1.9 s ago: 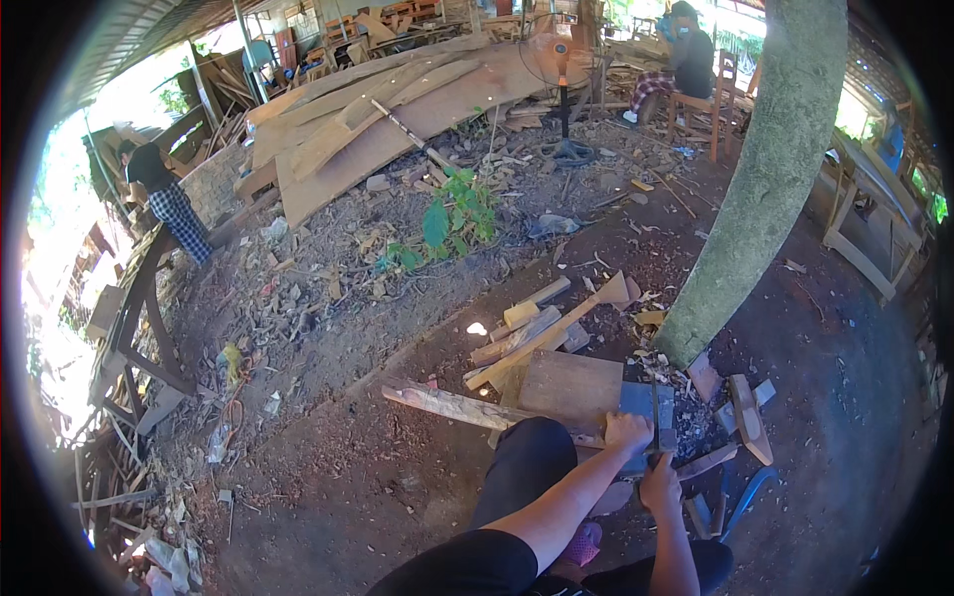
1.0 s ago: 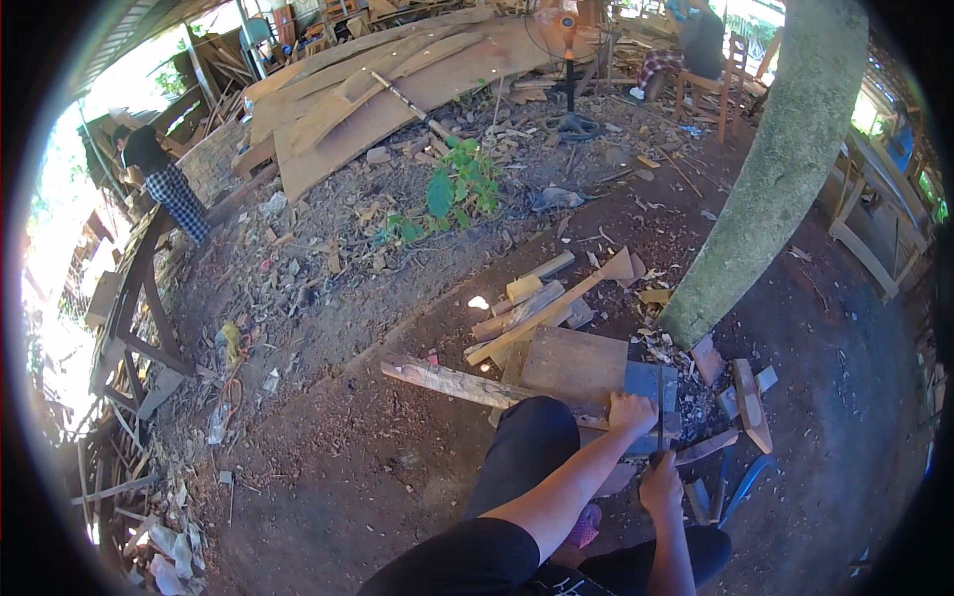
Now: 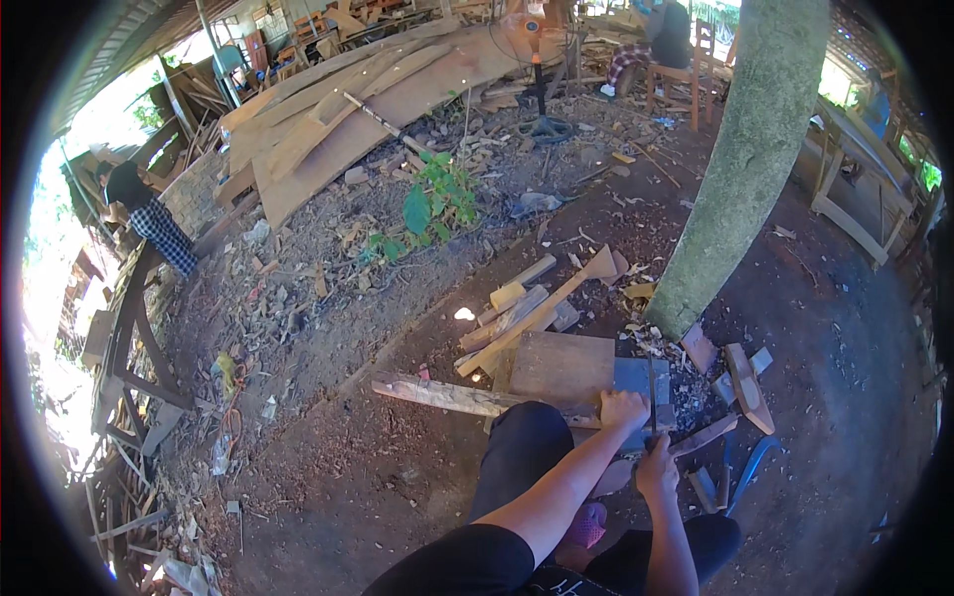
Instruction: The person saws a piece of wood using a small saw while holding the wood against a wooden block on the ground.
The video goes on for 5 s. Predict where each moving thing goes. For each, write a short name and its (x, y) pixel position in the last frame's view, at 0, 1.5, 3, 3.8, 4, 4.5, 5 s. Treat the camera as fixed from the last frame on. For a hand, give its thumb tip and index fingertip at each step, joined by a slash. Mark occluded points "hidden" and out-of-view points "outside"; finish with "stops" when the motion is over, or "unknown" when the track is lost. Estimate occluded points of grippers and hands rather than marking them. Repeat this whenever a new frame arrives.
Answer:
small hand saw: (653, 414) (646, 427) (648, 417) (646, 424) (640, 439) (633, 458) (634, 466)
long rough wooden stick: (510, 404) (551, 416) (558, 413) (552, 412) (549, 412) (554, 416) (557, 414)
left hand: (643, 396)/(632, 407) (631, 395)/(613, 405) stops
right hand: (645, 453)/(662, 442) (642, 469)/(646, 467) (641, 447)/(651, 442) (636, 460)/(648, 457) (628, 472)/(642, 470) (621, 483)/(634, 480) (620, 509)/(635, 502)

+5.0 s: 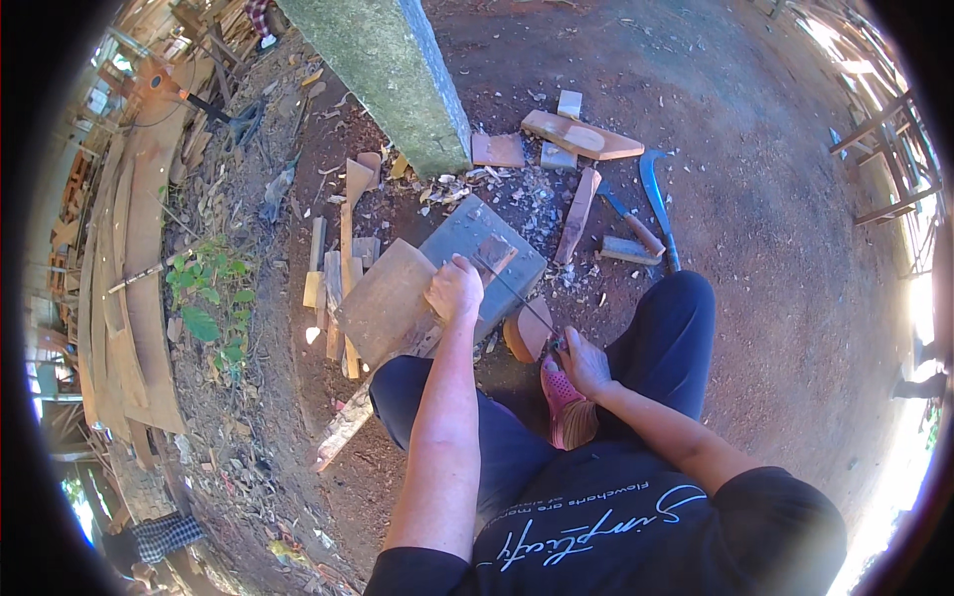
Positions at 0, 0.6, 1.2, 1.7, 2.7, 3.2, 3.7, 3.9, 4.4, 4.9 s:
small hand saw: (531, 308) (550, 289) (534, 297) (550, 313) (572, 266) (529, 254) (521, 270) (515, 268) (507, 262) (505, 266)
long rough wooden stick: (419, 346) (387, 367) (383, 366) (396, 349) (405, 348) (408, 337) (426, 333) (425, 331) (421, 344) (429, 352)
left hand: (454, 257)/(455, 279) (469, 251)/(468, 262) (486, 270)/(459, 256) (521, 269)/(498, 251) (508, 256)/(501, 271) (480, 252)/(480, 269) (480, 245)/(478, 267) (481, 248)/(480, 269) (470, 251)/(473, 269) (464, 254)/(466, 275)
right hand: (561, 352)/(567, 334) (567, 342)/(581, 312) (565, 346)/(575, 317) (565, 344)/(567, 325) (586, 324)/(591, 300) (559, 305)/(568, 276) (556, 324)/(563, 301) (551, 315)/(554, 299) (547, 301)/(551, 290) (540, 304)/(547, 286)

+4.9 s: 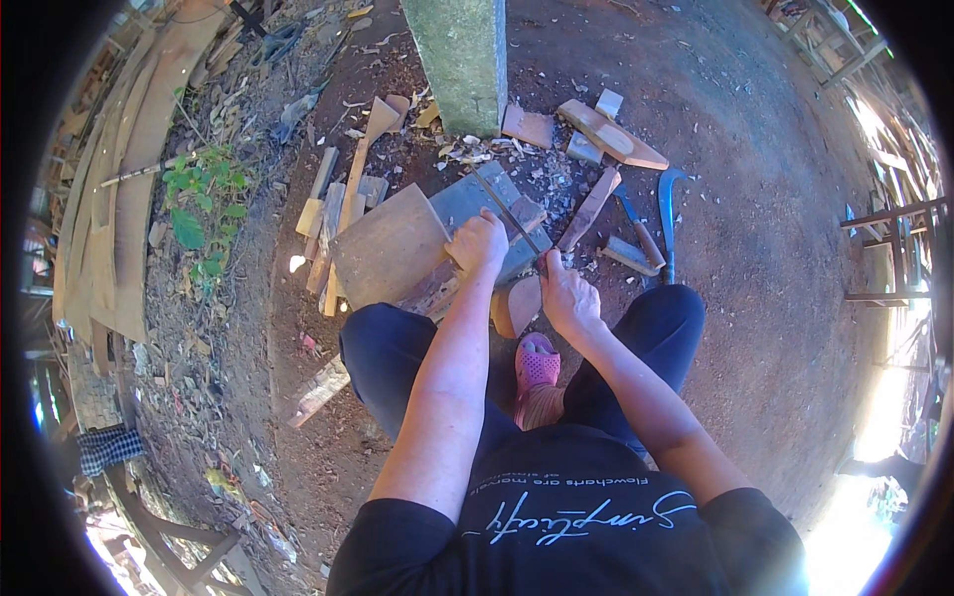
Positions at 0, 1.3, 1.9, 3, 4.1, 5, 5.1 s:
small hand saw: (520, 231) (533, 234) (529, 217) (508, 218) (514, 213) (512, 213) (523, 226)
long rough wooden stick: (420, 298) (405, 312) (408, 303) (410, 282) (392, 309) stops
left hand: (482, 210)/(476, 231) (495, 209)/(496, 229) (499, 208)/(497, 230) (473, 203)/(464, 222) (495, 209)/(494, 227) stops
right hand: (545, 277)/(556, 261) (557, 283)/(563, 272) (553, 266)/(554, 247) (525, 255)/(526, 236) (542, 256)/(542, 239) (550, 271)/(547, 244) (566, 280)/(561, 258)

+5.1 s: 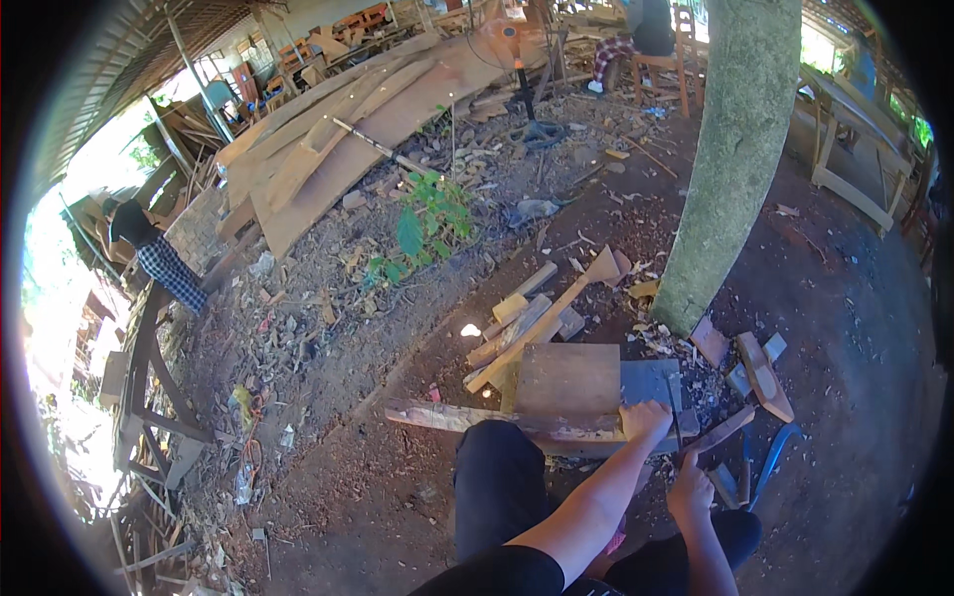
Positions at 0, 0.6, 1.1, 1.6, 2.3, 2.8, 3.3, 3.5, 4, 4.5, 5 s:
small hand saw: (677, 426) (677, 410) (679, 431) (679, 425) (679, 428) (680, 412) (679, 414) (679, 429) (678, 411) (673, 403) (675, 419)
long rough wooden stick: (532, 426) (540, 425) (540, 425) (539, 422) (541, 422) (544, 417) (539, 419) (539, 418) (539, 417) (543, 415) (560, 429)
right hand: (681, 482)/(688, 464) (677, 461)/(687, 442) (679, 481)/(687, 461) (679, 482)/(686, 464) (675, 484)/(684, 464) (677, 465)/(689, 446) (673, 470)/(686, 451) (675, 485)/(687, 464) (675, 463)/(685, 445) (674, 457)/(684, 437) (675, 472)/(682, 455)

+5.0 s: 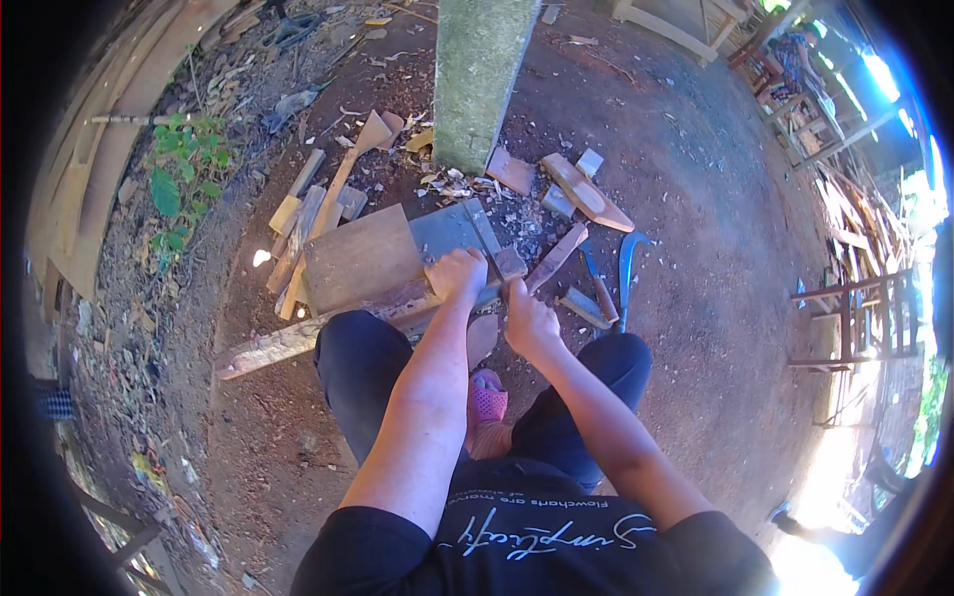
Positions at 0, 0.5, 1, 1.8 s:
small hand saw: (493, 256) (499, 275) (500, 264) (520, 261)
left hand: (468, 248)/(462, 265) (471, 245)/(463, 264) (474, 243)/(465, 261) (498, 250)/(491, 249)
right hand: (519, 313)/(518, 293) (523, 339)/(525, 322) (523, 331)/(523, 310) (539, 331)/(549, 299)

